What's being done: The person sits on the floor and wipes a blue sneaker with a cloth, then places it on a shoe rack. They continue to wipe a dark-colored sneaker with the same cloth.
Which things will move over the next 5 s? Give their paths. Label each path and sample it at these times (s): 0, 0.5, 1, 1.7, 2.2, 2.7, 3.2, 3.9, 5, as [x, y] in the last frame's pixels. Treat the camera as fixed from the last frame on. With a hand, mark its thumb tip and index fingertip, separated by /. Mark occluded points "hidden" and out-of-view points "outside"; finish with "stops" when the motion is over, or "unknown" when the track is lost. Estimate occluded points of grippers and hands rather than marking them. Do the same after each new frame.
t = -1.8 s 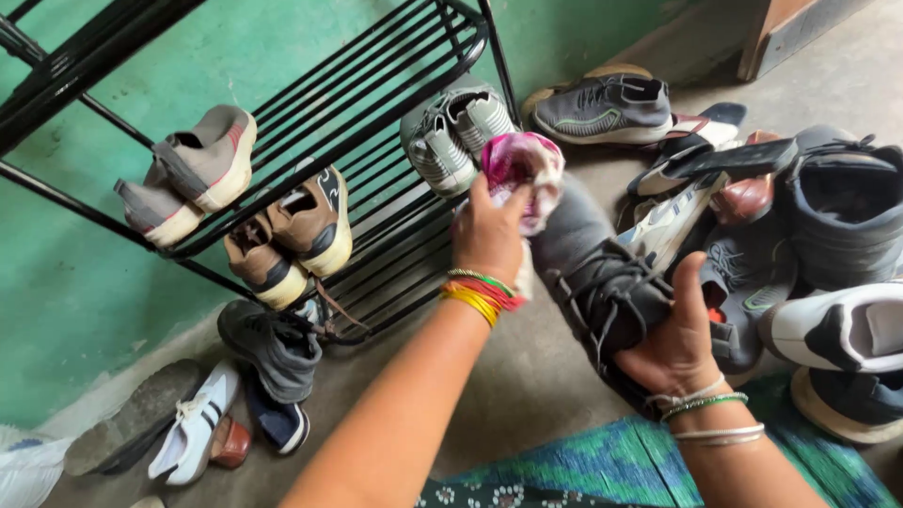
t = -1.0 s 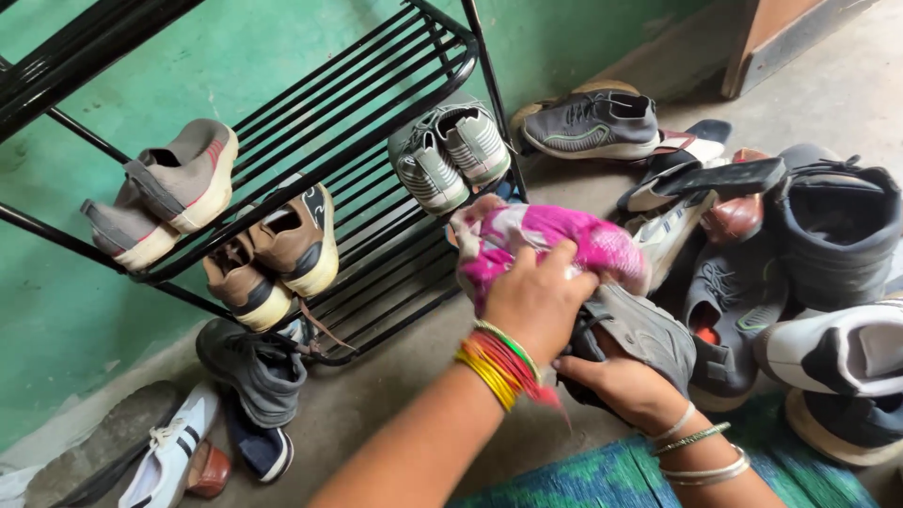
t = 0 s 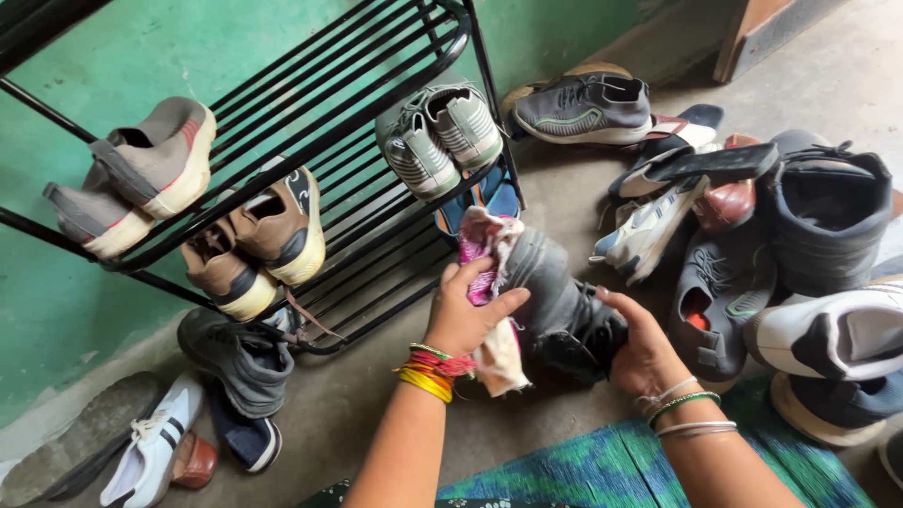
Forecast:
pink and white cloth: [491, 289] [553, 265] [538, 261] [483, 267] [488, 286] [533, 274] [565, 275] [548, 280] [481, 316]
dark gray lace-up work shoe: [557, 308] [674, 237] [688, 228] [588, 321] [575, 313] [593, 313] [485, 328] [608, 295] [542, 326]
left hand: [523, 296]/[493, 260] [556, 313]/[548, 283] [530, 291]/[524, 269] [490, 284]/[495, 268] [501, 311]/[513, 293] [552, 293]/[562, 279] [600, 298]/[604, 294] [566, 334]/[566, 296] [495, 320]/[502, 305]
right hand: [606, 298]/[580, 309] [697, 279]/[646, 249] [721, 268]/[670, 237] [541, 343]/[540, 336] [602, 322]/[589, 320] [576, 313]/[574, 302] [580, 317]/[576, 303] [599, 308]/[588, 302] [563, 374]/[557, 326]

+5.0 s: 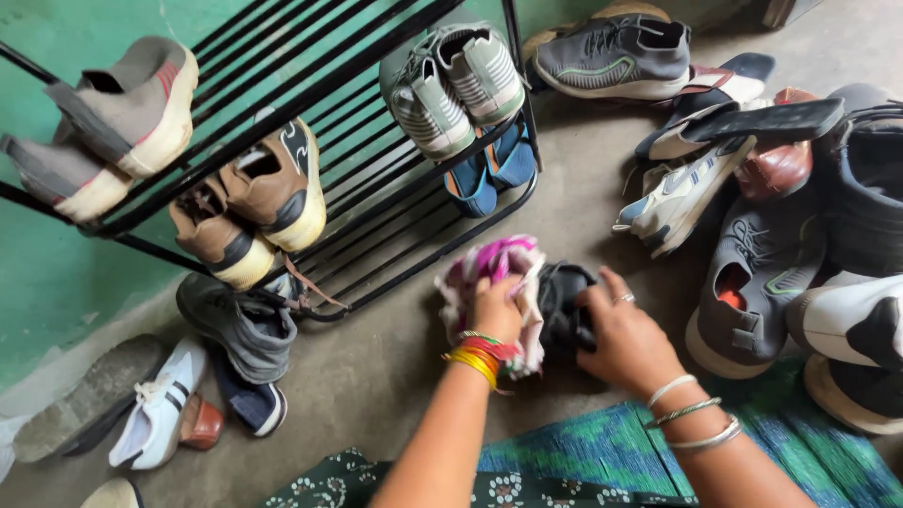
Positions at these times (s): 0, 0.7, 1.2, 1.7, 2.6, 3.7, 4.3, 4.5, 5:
pink and white cloth: [497, 289] [514, 247] [475, 212] [572, 260] [580, 253] [594, 254] hidden hidden hidden
dark gray lace-up work shoe: [564, 303] [597, 290] [588, 279] [639, 311] [640, 304] [668, 338] hidden hidden hidden
left hand: [512, 295]/[519, 279] [544, 260]/[544, 243] [499, 257]/[484, 216] [609, 303]/[611, 285] [606, 305]/[607, 281] [605, 277]/[607, 237] unknown
right hand: [586, 356]/[581, 304] [631, 273]/[628, 280] [635, 268]/[631, 268] [645, 277]/[640, 279] [642, 273]/[640, 280] [672, 297]/[667, 301] unknown

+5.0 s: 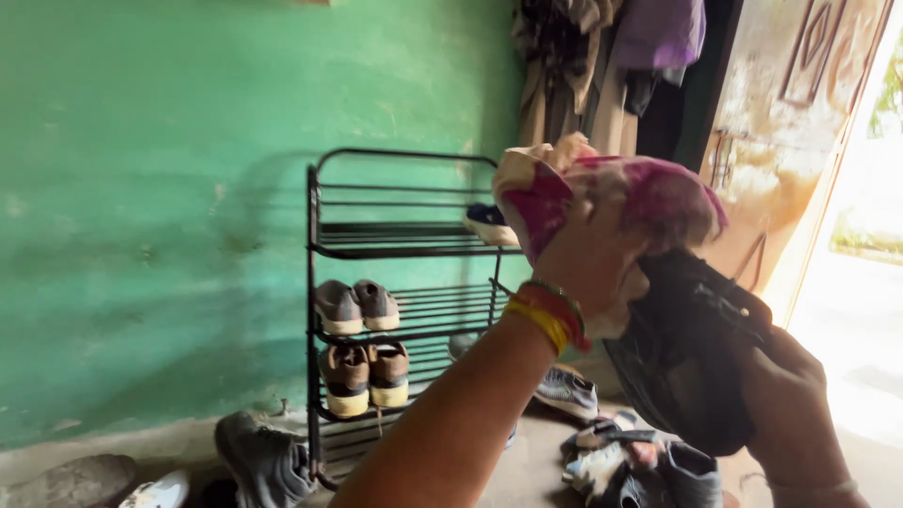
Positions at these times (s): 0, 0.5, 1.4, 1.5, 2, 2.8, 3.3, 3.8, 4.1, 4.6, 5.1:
pink and white cloth: [610, 200] [550, 404] [501, 486] [505, 486] [520, 482] [502, 496] outside [509, 503] [523, 464] [511, 483] [484, 480]
dark gray lace-up work shoe: [684, 353] outside outside outside outside outside outside outside outside outside outside
gray knit sneaker with green stripe and orange insole: [635, 490] [635, 490] [635, 490] [621, 501] [589, 387] [539, 379] stops
left hand: [627, 271]/[644, 238] [555, 451]/[566, 427] outside/[515, 494] outside/[530, 496] [530, 506]/[534, 482] outside outside outside/[501, 503] outside/[524, 496] outside outside
right hand: [736, 334]/[721, 324] outside/[635, 500] outside outside [588, 435]/[609, 417] outside outside outside outside outside outside

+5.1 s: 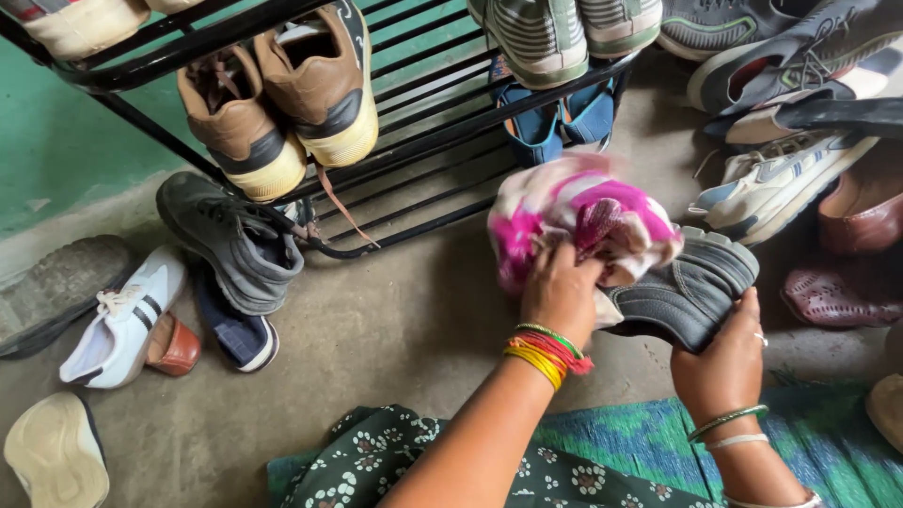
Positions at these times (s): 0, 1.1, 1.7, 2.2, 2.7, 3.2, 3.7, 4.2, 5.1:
pink and white cloth: [581, 223] [609, 245] [618, 236] [648, 266] [648, 257] [600, 241] [546, 235] [519, 249] [836, 219]
dark gray lace-up work shoe: [677, 289] [700, 306] [688, 318] [674, 309] [693, 334] [678, 289] [653, 297] [645, 295] [600, 251]
left hand: [607, 286]/[611, 280] [630, 300]/[647, 261] [635, 306]/[637, 298] [675, 356]/[668, 335] [652, 324]/[662, 322] [609, 271]/[617, 251] [561, 261]/[570, 240] [550, 260]/[558, 250] [759, 289]/[785, 243]
right hand: [687, 331]/[751, 289] [688, 320]/[757, 279] [724, 300]/[711, 327] [722, 297]/[709, 328] [708, 303]/[708, 309] [675, 309]/[717, 263] [712, 316]/[713, 287] [714, 317]/[715, 297] outside

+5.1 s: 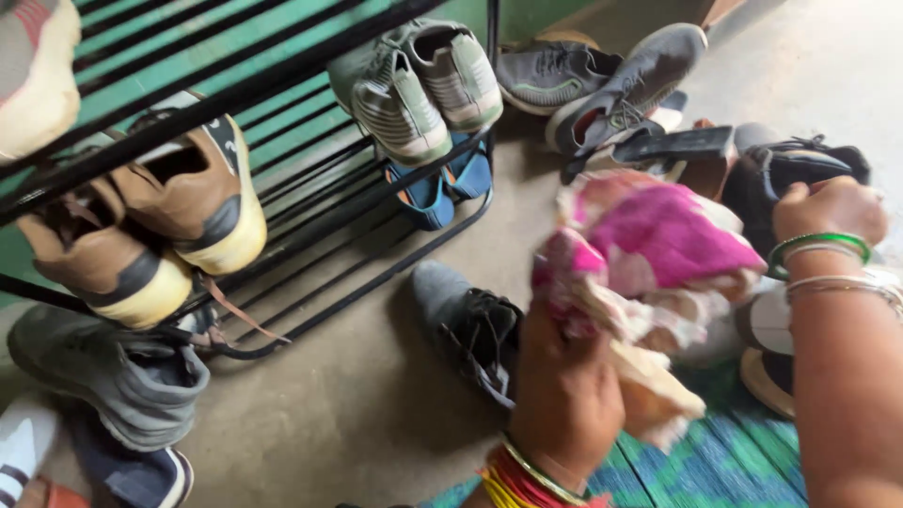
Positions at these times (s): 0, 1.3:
pink and white cloth: [642, 275] [462, 333]
dark gray lace-up work shoe: [473, 332] [391, 363]
dark gray lace-up work shoe: [797, 183] [660, 316]
left hand: [605, 342]/[612, 301] [493, 345]/[446, 331]
right hand: [795, 188]/[823, 197] [762, 286]/[699, 274]

